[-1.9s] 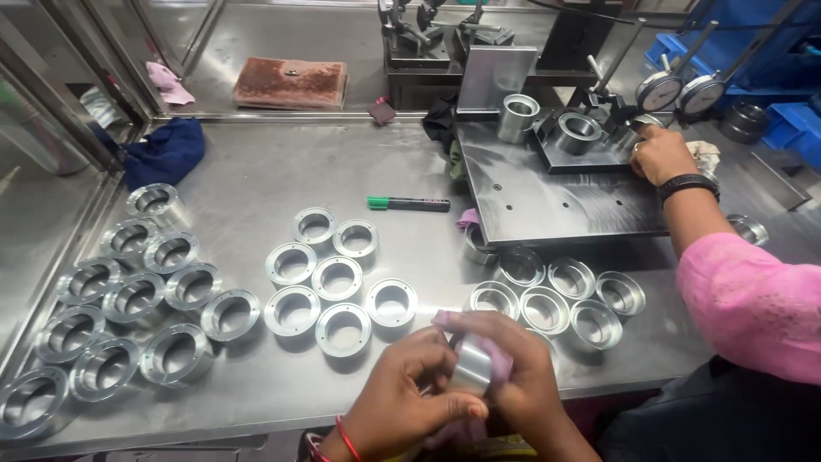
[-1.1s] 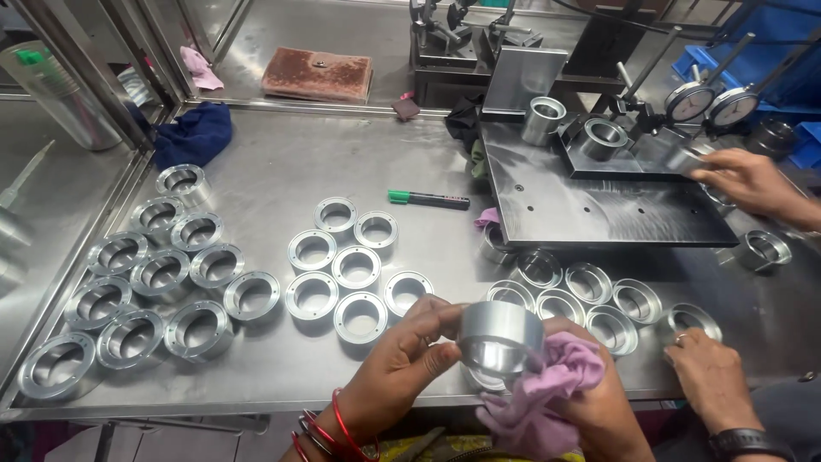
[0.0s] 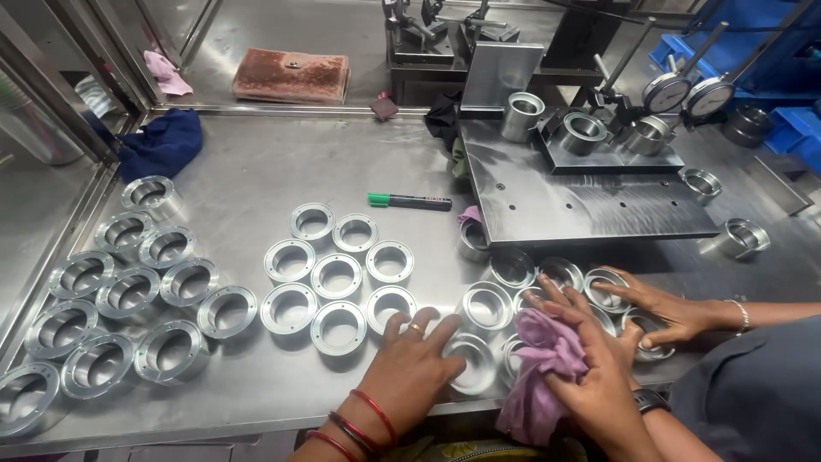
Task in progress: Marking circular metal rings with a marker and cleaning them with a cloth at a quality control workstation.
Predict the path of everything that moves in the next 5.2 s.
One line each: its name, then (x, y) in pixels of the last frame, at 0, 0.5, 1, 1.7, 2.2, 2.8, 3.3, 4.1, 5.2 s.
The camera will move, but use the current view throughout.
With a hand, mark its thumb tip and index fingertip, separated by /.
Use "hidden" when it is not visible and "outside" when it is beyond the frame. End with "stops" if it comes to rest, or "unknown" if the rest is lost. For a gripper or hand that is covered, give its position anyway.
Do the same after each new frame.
pink cloth: (541, 370) (486, 395) (488, 429) (476, 393) (444, 398) (409, 373) (513, 398) (464, 402) (515, 365)
metal ring: (355, 234) (355, 234) (355, 234) (355, 234) (355, 234) (358, 224) (362, 210) stops
metal ring: (290, 261) (290, 261) (290, 261) (290, 261) (290, 261) (267, 239) (252, 231) stops
metal ring: (336, 276) (336, 276) (336, 276) (336, 276) (336, 276) (313, 249) (297, 240) stops
metal ring: (289, 309) (289, 309) (289, 309) (289, 309) (289, 309) (267, 282) (257, 272) stops
metal ring: (337, 329) (337, 329) (337, 329) (337, 329) (339, 327) (317, 287) (306, 281) stops
metal ring: (390, 263) (394, 263) (394, 263) (394, 263) (394, 263) (407, 246) stops
metal ring: (391, 309) (392, 309) (392, 309) (392, 309) (391, 308) (362, 261) (344, 245) stops
metal ring: (470, 363) (478, 369) (474, 360) (416, 358) (392, 365) (369, 312) (356, 287) stops
metal ring: hidden hidden hidden hidden (444, 304) (444, 304) (433, 313) (463, 370) (342, 345)
left hand: (444, 378)/(453, 369) (480, 424)/(467, 395) (472, 412)/(469, 389) (439, 370)/(408, 308) (419, 388)/(399, 318) (389, 323)/(358, 267) (434, 345)/(430, 329) (458, 404)/(438, 391) (398, 368)/(414, 326)
right hand: (539, 369)/(544, 311) (463, 376)/(450, 330) (491, 383)/(476, 360) (468, 380)/(466, 354) (440, 380)/(425, 320) (400, 338)/(373, 287) (525, 379)/(516, 340) (464, 382)/(438, 335) (524, 338)/(525, 288)

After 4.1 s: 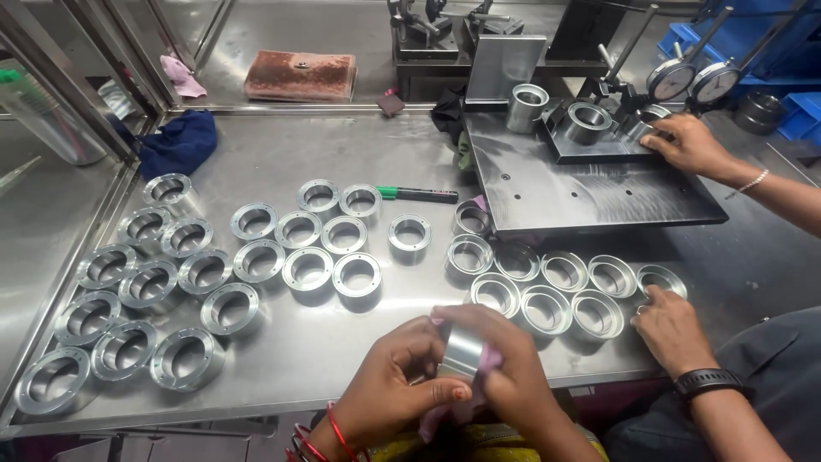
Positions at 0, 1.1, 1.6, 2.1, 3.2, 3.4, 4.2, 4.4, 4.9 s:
pink cloth: (464, 385) (516, 351) (520, 350) (466, 351) (525, 368) (518, 365) (498, 380) (521, 385) (547, 376)
metal ring: (462, 353) (331, 328) stops
metal ring: hidden (482, 347) (459, 337) (457, 370) (406, 335) (378, 331) stops
metal ring: (495, 296) (495, 296) (495, 296) (495, 296) (495, 296) (495, 296) (505, 379) (508, 371) (506, 322)
left hand: (457, 385)/(439, 374) (400, 354)/(416, 313) (461, 358)/(453, 350) (481, 389)/(481, 362) (447, 357)/(446, 310) (463, 330)/(483, 301) (509, 407)/(496, 391) (512, 406)/(492, 393) (473, 326)/(490, 294)
right hand: (464, 365)/(438, 320) (525, 325)/(526, 276) (513, 354)/(518, 300) (461, 376)/(452, 332) (538, 353)/(543, 296) (542, 359)/(531, 308) (510, 391)/(490, 335) (507, 381)/(493, 335) (531, 381)/(536, 334)

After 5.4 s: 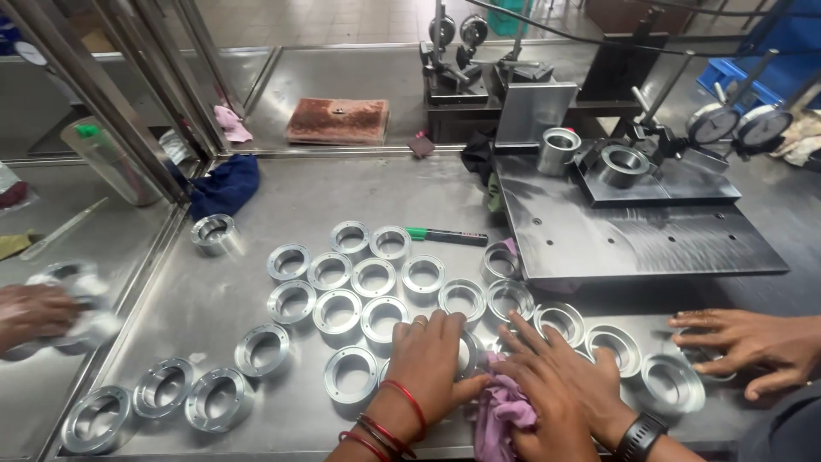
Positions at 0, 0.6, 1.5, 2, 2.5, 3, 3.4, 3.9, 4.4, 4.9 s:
pink cloth: (503, 413) (508, 397) (509, 321) (525, 304) (497, 390) (575, 420) (529, 413) (578, 405) (516, 401) (524, 395)
metal ring: (455, 353) (436, 331) (398, 288) stops
metal ring: hidden hidden (457, 311) (465, 333) (486, 404) (517, 368) (480, 354) (437, 335) (418, 332) (418, 332)
metal ring: hidden hidden hidden hidden hidden hidden (505, 342) (505, 342) (511, 391) (515, 421)
left hand: (483, 384)/(459, 321) (459, 348)/(426, 282) (446, 327)/(450, 311) (460, 351)/(444, 347) (447, 418)/(455, 377) (479, 388)/(493, 374) (467, 349)/(478, 307) (448, 370)/(475, 330) (518, 424)/(523, 396) (525, 448)/(513, 415)
right hand: (514, 422)/(493, 370) (503, 352)/(473, 310) (513, 326)/(500, 308) (516, 322)/(499, 298) (633, 383)/(607, 298) (728, 384)/(685, 340) (508, 420)/(514, 373) (587, 399)/(581, 345) (504, 420)/(499, 365) (673, 391)/(665, 367)

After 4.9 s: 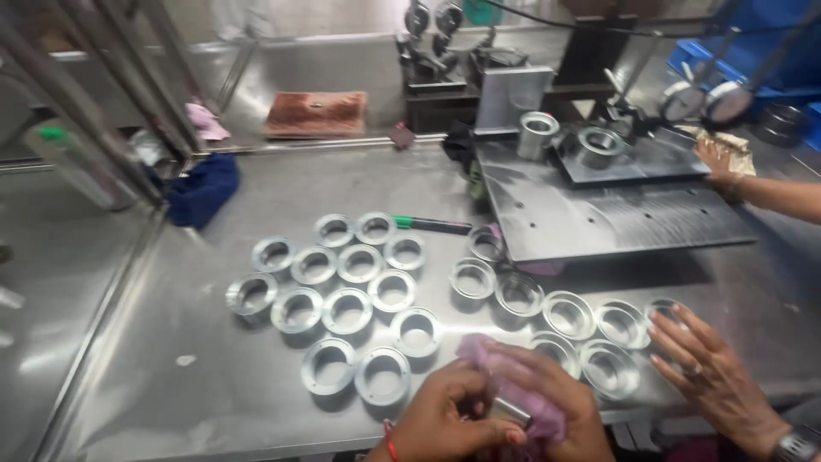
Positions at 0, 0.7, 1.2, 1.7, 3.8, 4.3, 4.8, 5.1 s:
pink cloth: (516, 385) (517, 417) (522, 358) (524, 350) hidden hidden (307, 301) (307, 301)
black marker with green end: (440, 226) (440, 226) (440, 226) (440, 226) hidden (458, 282) (307, 201) (255, 217)
green marker cap: (403, 221) (403, 221) (403, 221) (403, 221) hidden (414, 332) (243, 367) (240, 367)
metal ring: (509, 411) (460, 359) (465, 375) (437, 373) hidden hidden (387, 362) (387, 362)
left hand: (521, 437)/(508, 405) (436, 336)/(464, 315) (498, 404)/(467, 355) (457, 407)/(432, 380) unknown
right hand: (658, 372)/(650, 350) (684, 382)/(668, 359) (534, 367)/(530, 328) (526, 366)/(527, 330) (647, 169)/(635, 160) (443, 304)/(436, 305) (300, 234)/(312, 243) (251, 236)/(266, 230)

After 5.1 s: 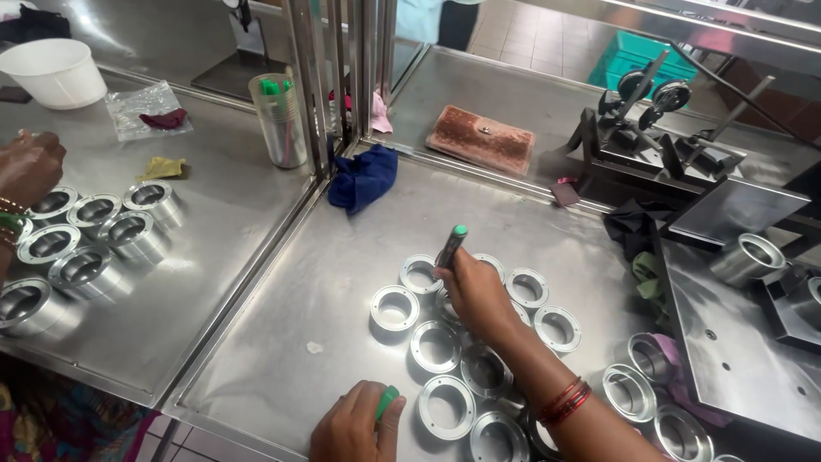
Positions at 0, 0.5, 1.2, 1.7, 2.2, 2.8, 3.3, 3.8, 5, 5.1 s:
black marker with green end: (448, 252) (460, 246) (449, 265) (433, 271) (482, 232) (496, 231) (524, 279) (490, 312) (544, 351) (543, 351)
right hand: (436, 269)/(448, 267) (449, 261)/(454, 259) (445, 283)/(451, 273) (426, 292)/(432, 286) (464, 256)/(460, 251) (485, 248)/(493, 244) (509, 299)/(517, 292) (475, 337)/(477, 326) (519, 372)/(528, 361) (525, 363)/(529, 345)

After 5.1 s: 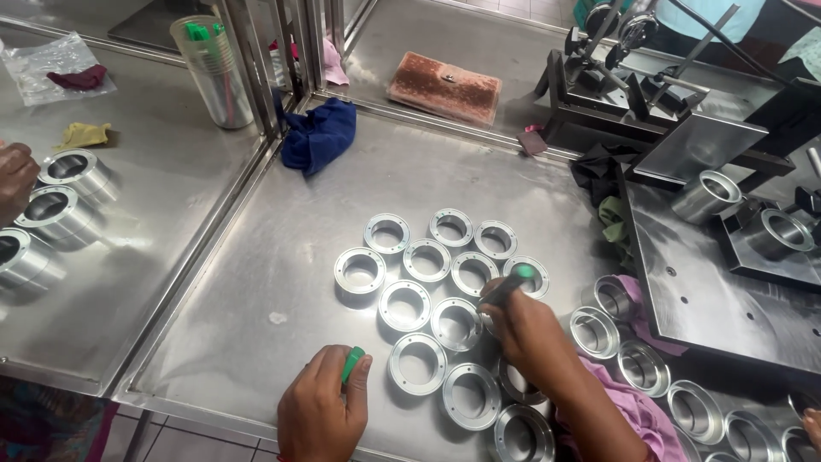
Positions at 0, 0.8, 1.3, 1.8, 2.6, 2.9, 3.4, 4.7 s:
black marker with green end: (504, 291) (455, 320) (484, 345) (575, 325) (543, 313) (591, 288) (570, 264) (572, 334)
green marker cap: (351, 363) (348, 363) (349, 360) (348, 359) (347, 359) (346, 363) (343, 361) (334, 349)
left hand: (364, 357)/(350, 367) (364, 356)/(352, 365) (362, 353)/(348, 364) (361, 353)/(350, 360) (360, 353)/(347, 359) (357, 354)/(347, 366) (362, 353)/(348, 359) (344, 353)/(336, 338)
right hand: (489, 306)/(493, 289) (442, 343)/(465, 342) (465, 371)/(481, 366) (549, 341)/(548, 331) (523, 332)/(524, 321) (558, 300)/(552, 304) (546, 277)/(553, 273) (545, 357)/(553, 363)

